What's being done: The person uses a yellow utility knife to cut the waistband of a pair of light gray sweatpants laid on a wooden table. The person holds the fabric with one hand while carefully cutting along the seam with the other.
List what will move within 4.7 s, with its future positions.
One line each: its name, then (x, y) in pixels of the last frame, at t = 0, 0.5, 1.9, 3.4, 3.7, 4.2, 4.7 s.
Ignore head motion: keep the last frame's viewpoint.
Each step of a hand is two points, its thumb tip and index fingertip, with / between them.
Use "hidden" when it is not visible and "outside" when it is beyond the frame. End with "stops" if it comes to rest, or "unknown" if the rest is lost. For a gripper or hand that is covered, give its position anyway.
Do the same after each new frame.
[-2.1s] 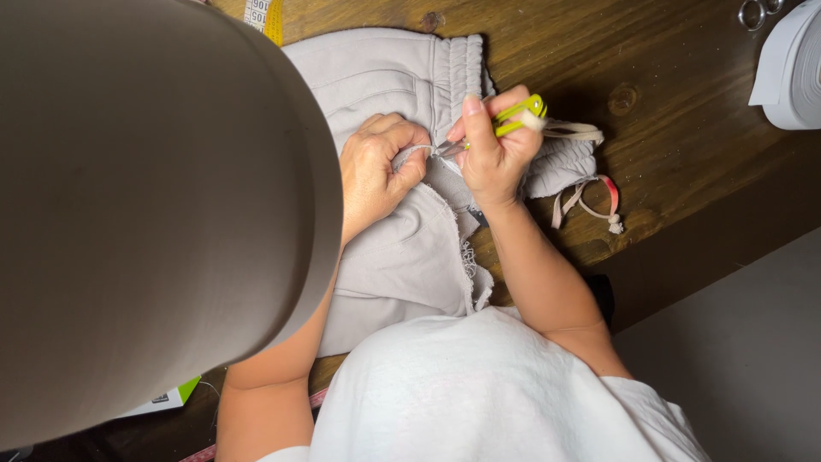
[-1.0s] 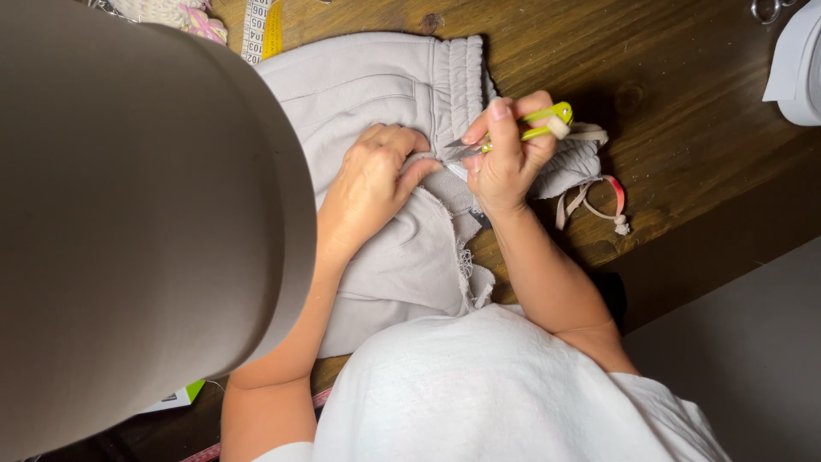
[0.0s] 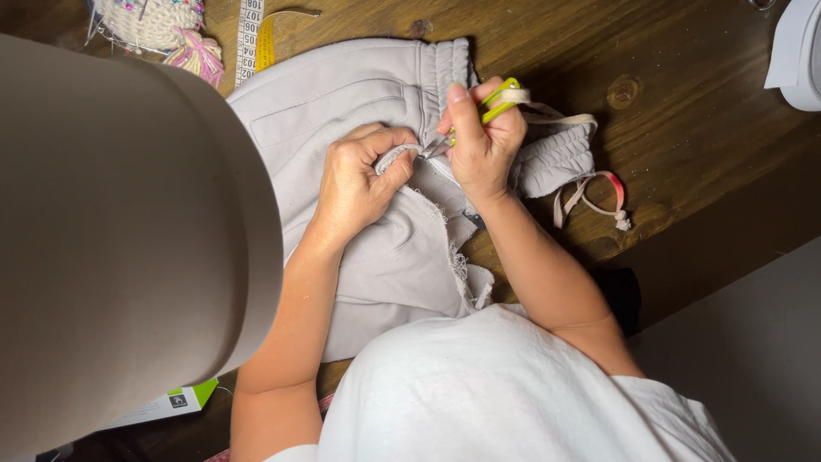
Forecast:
yellow thread snips: (475, 118) (486, 120) (507, 125) (482, 129) (483, 134) (500, 125) (489, 132)
right hand: (458, 86)/(456, 119) (470, 87)/(461, 123) (503, 91)/(493, 119) (458, 99)/(460, 129) (455, 104)/(459, 134) (483, 92)/(482, 123) (469, 105)/(472, 133)

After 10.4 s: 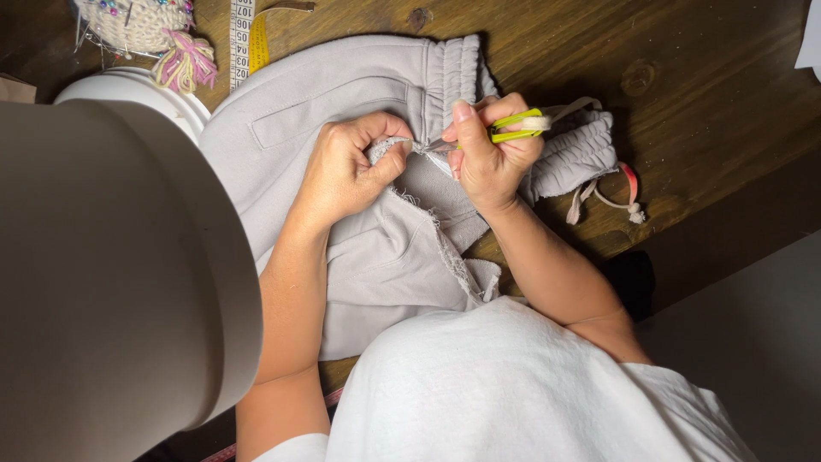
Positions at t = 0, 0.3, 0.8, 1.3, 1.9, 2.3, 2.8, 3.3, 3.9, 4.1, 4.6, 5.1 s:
yellow thread snips: (489, 131) (488, 131) (482, 131) (506, 119) (491, 128) (489, 121) (491, 123) (482, 124) (487, 126) (484, 125) (488, 128) (493, 118)
left hand: (402, 151)/(409, 144) (402, 152)/(409, 145) (404, 149)/(411, 144) (422, 162)/(408, 143) (409, 150)/(416, 146) (407, 149)/(416, 145) (404, 144)/(411, 143) (404, 143)/(413, 139) (401, 140)/(410, 137) (399, 141)/(410, 137) (400, 133)/(408, 132) (418, 144)/(407, 140)
right hand: (463, 105)/(470, 129) (464, 103)/(471, 127) (444, 105)/(458, 131) (499, 82)/(499, 116) (482, 95)/(480, 123) (468, 84)/(472, 112) (476, 88)/(480, 112) (450, 97)/(461, 123) (466, 91)/(475, 117) (455, 95)/(468, 122) (454, 104)/(469, 129) (489, 81)/(487, 112)

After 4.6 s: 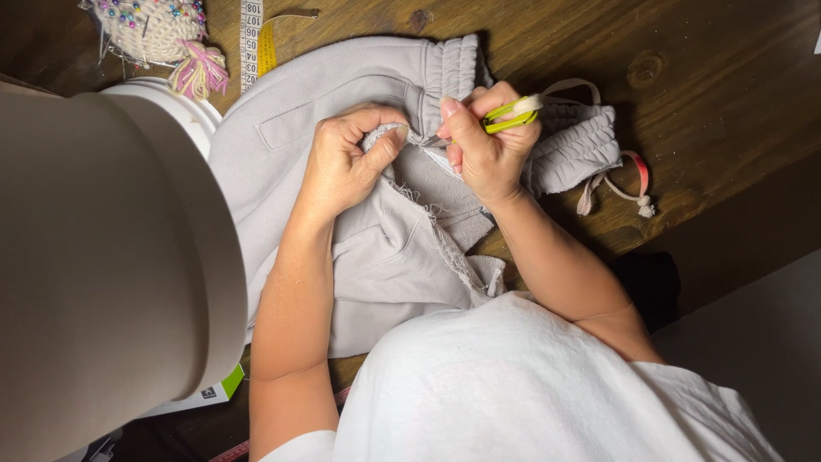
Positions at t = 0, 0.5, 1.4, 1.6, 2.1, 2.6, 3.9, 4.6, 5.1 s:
yellow thread snips: (488, 123) (493, 114) (481, 117) (477, 113) (479, 118) (484, 119) (470, 124) stops
left hand: (402, 131)/(410, 130) (417, 141)/(409, 138) (406, 147)/(413, 139) (407, 145)/(414, 139) (405, 139)/(412, 131) (403, 133)/(409, 130) (398, 124)/(404, 123) (408, 148)/(409, 132) (403, 140)/(409, 132)
right hand: (452, 101)/(469, 125) (487, 77)/(488, 108) (459, 85)/(462, 111) (447, 86)/(456, 113) (453, 89)/(459, 117) (460, 87)/(465, 114) (426, 97)/(445, 125) (452, 93)/(462, 118) (433, 95)/(448, 121)

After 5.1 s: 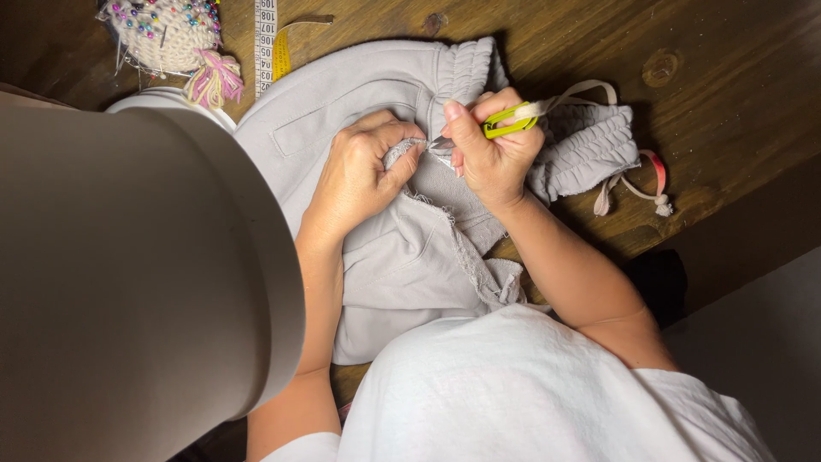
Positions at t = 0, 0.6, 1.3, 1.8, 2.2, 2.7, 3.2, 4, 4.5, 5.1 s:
yellow thread snips: (488, 128) (495, 126) (484, 131) (501, 91) (486, 122) (488, 115) (487, 115) (485, 115) (484, 117) (523, 73)
left hand: (421, 148)/(425, 140) (418, 142)/(423, 137) (418, 142)/(425, 136) (428, 148)/(420, 138) (412, 142)/(418, 135) (410, 137)/(419, 134) (409, 130)/(414, 131) (405, 129)/(411, 130) (402, 126)/(408, 128) (418, 144)/(412, 126)
right hand: (451, 102)/(465, 128) (468, 102)/(477, 125) (439, 107)/(457, 134) (508, 34)/(480, 96) (466, 89)/(458, 123) (468, 78)/(464, 112) (467, 82)/(464, 113) (460, 86)/(461, 113) (454, 88)/(458, 117) (537, 57)/(501, 41)

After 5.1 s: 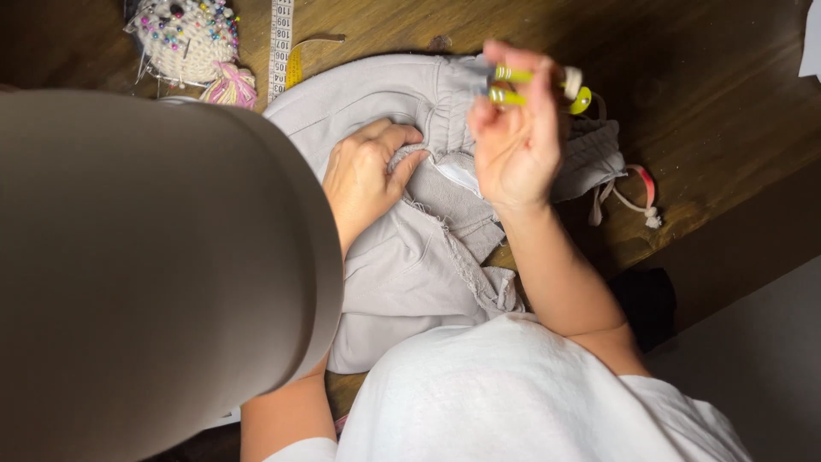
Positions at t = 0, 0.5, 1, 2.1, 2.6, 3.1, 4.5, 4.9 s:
yellow thread snips: (526, 89) (487, 126) (489, 125) (487, 124) stops
left hand: (425, 154)/(419, 138) (418, 148)/(423, 148) (417, 144)/(424, 143) (415, 141)/(422, 141) (415, 140)/(420, 144) (415, 140)/(420, 144) (408, 134)/(416, 135) (406, 127)/(413, 129)
right hand: (540, 75)/(506, 59) (483, 99)/(479, 110) (487, 99)/(481, 113) (477, 93)/(469, 125) (468, 98)/(472, 109) (463, 101)/(463, 129) (468, 100)/(467, 123) (480, 103)/(475, 120)

